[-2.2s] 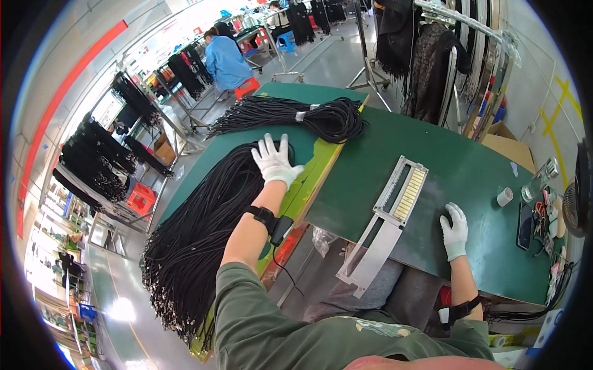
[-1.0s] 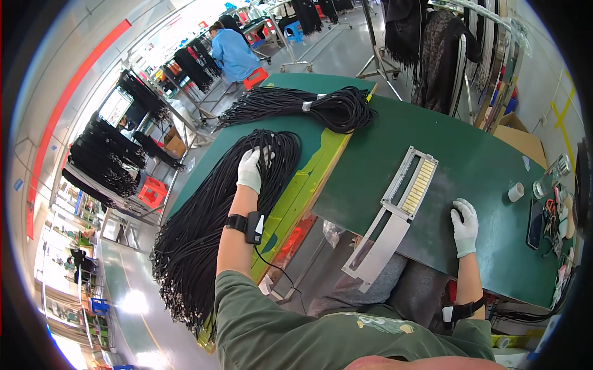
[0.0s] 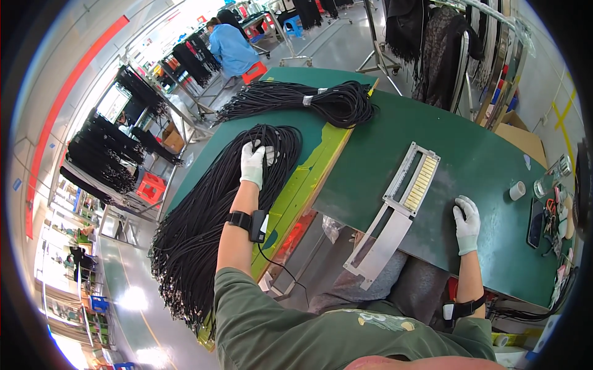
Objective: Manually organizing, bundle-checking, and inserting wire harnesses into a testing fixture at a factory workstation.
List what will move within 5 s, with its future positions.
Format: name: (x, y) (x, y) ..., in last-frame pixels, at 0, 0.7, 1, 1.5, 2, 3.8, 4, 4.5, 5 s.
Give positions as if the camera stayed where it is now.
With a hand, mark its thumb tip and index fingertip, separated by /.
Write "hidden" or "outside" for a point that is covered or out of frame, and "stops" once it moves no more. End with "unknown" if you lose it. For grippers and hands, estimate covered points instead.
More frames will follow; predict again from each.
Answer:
small bunch of black cables: hidden (260, 162) (258, 172) (220, 172) (234, 178) (458, 261) (470, 260) (477, 229) (491, 228)
left hand: (262, 146)/(258, 140) (262, 145)/(265, 141) (263, 138)/(266, 140) (232, 118)/(233, 124) (298, 162)/(286, 162) (389, 252)/(411, 177) (394, 292)/(427, 270) (379, 181)/(382, 168) (372, 213)/(374, 194)

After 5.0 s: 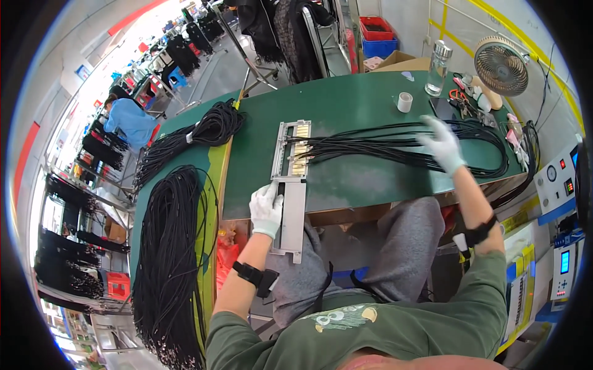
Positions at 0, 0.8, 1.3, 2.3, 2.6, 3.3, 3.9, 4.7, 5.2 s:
metal cable testing fixture: (290, 181) (308, 198) (309, 198) (309, 200) stops
small bunch of black cables: (398, 148) (403, 156) (390, 157) stops
left hand: (280, 199)/(272, 182) (293, 191)/(290, 183) (306, 192)/(303, 189) (289, 191)/(288, 187) (318, 203)/(314, 190) (290, 189)/(287, 188) (289, 190)/(287, 188) (291, 190)/(292, 186) (318, 201)/(315, 187)
right hand: (419, 138)/(423, 118) (338, 156)/(340, 144) (322, 187)/(322, 183) (329, 188)/(331, 185) (328, 192)/(330, 187) (330, 185)/(328, 179) (329, 186)/(329, 183) (328, 185)/(328, 180) (326, 170)/(329, 164)

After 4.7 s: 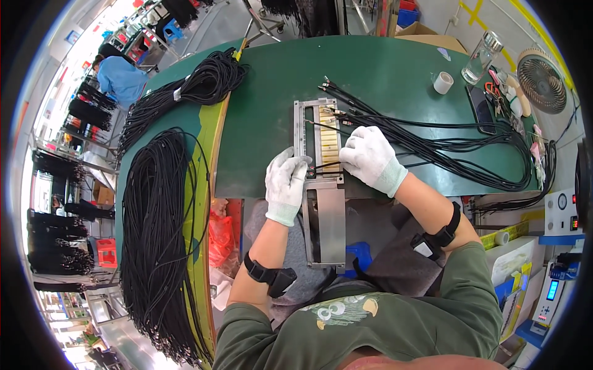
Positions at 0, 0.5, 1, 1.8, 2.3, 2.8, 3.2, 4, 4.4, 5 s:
small bunch of black cables: (424, 146) (426, 146) (424, 145) (426, 146) (432, 149) stops
left hand: (300, 166)/(301, 160) (332, 182)/(329, 165) (303, 158)/(298, 157) (298, 158)/(296, 152) (336, 180)/(336, 163) (322, 156)/(318, 150) (310, 154)/(310, 149) (330, 160)/(329, 151) (307, 145)/(306, 143) (316, 149)/(315, 142)
right hand: (346, 165)/(348, 160) (345, 145)/(349, 138) (350, 155)/(352, 150) (346, 154)/(350, 149) (363, 129)/(368, 125) (361, 160)/(362, 155) (359, 159)/(362, 154) (369, 127)/(372, 123) (361, 146)/(362, 142) (353, 157)/(354, 155)

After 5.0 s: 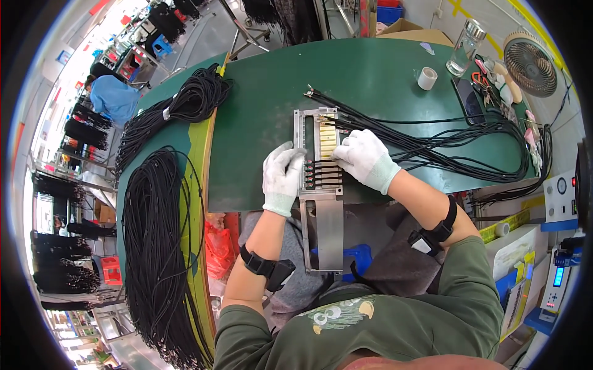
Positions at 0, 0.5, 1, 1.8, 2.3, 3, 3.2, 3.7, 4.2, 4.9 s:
left hand: (302, 158)/(301, 151) (328, 171)/(327, 158) (310, 157)/(304, 153) (319, 160)/(317, 149) (314, 165)/(308, 157) (291, 158)/(290, 154) (294, 158)/(292, 155) (325, 173)/(323, 157) (302, 156)/(297, 154) (303, 157)/(301, 151)
right hand: (338, 163)/(340, 161) (356, 133)/(359, 127) (342, 156)/(345, 152) (343, 154)/(349, 151) (349, 146)/(352, 140) (343, 155)/(344, 151) (343, 154)/(345, 151) (350, 133)/(351, 127) (344, 154)/(344, 147) (339, 152)/(338, 147)

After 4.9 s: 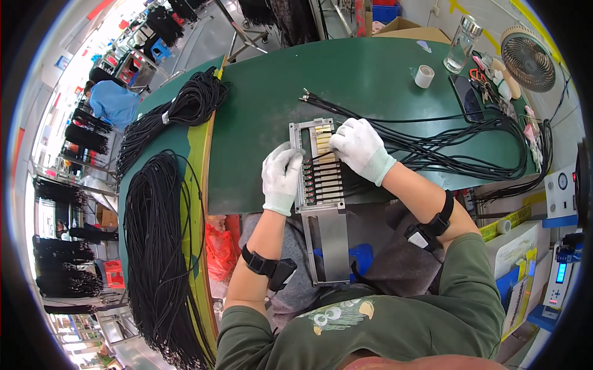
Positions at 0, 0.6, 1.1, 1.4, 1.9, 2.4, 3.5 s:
left hand: (302, 159)/(300, 152) (319, 167)/(318, 155) (311, 155)/(306, 155) (296, 154)/(291, 153) (292, 154)/(291, 148) (325, 165)/(322, 152) (312, 154)/(310, 155)
right hand: (338, 153)/(337, 147) (344, 133)/(345, 127) (326, 154)/(326, 146) (339, 148)/(340, 143) (347, 147)/(351, 145) (343, 131)/(347, 126) (321, 159)/(325, 151)

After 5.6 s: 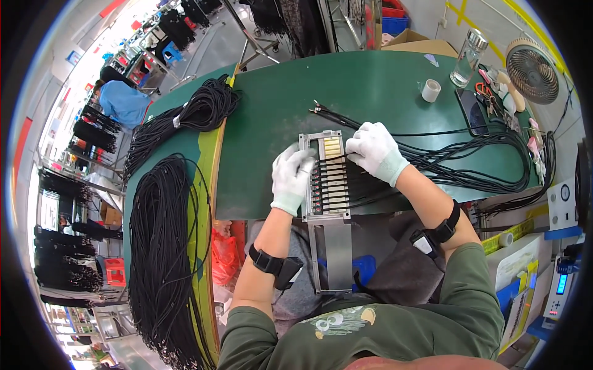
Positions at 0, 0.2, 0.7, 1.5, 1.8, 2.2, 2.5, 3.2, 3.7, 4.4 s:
left hand: (311, 161)/(310, 153) (333, 172)/(332, 158) (334, 158)/(325, 152) (301, 153)/(300, 150) (300, 155)/(297, 150) (330, 163)/(328, 151) (332, 167)/(330, 156) (324, 155)/(319, 154) (301, 150)/(295, 147) (332, 163)/(328, 148)
right hand: (352, 155)/(354, 152) (356, 140)/(358, 138) (347, 146)/(348, 139) (349, 149)/(351, 145) (348, 149)/(350, 146) (343, 152)/(345, 146) (354, 128)/(360, 125) (331, 160)/(332, 153) (342, 148)/(345, 146) (346, 134)/(350, 131)

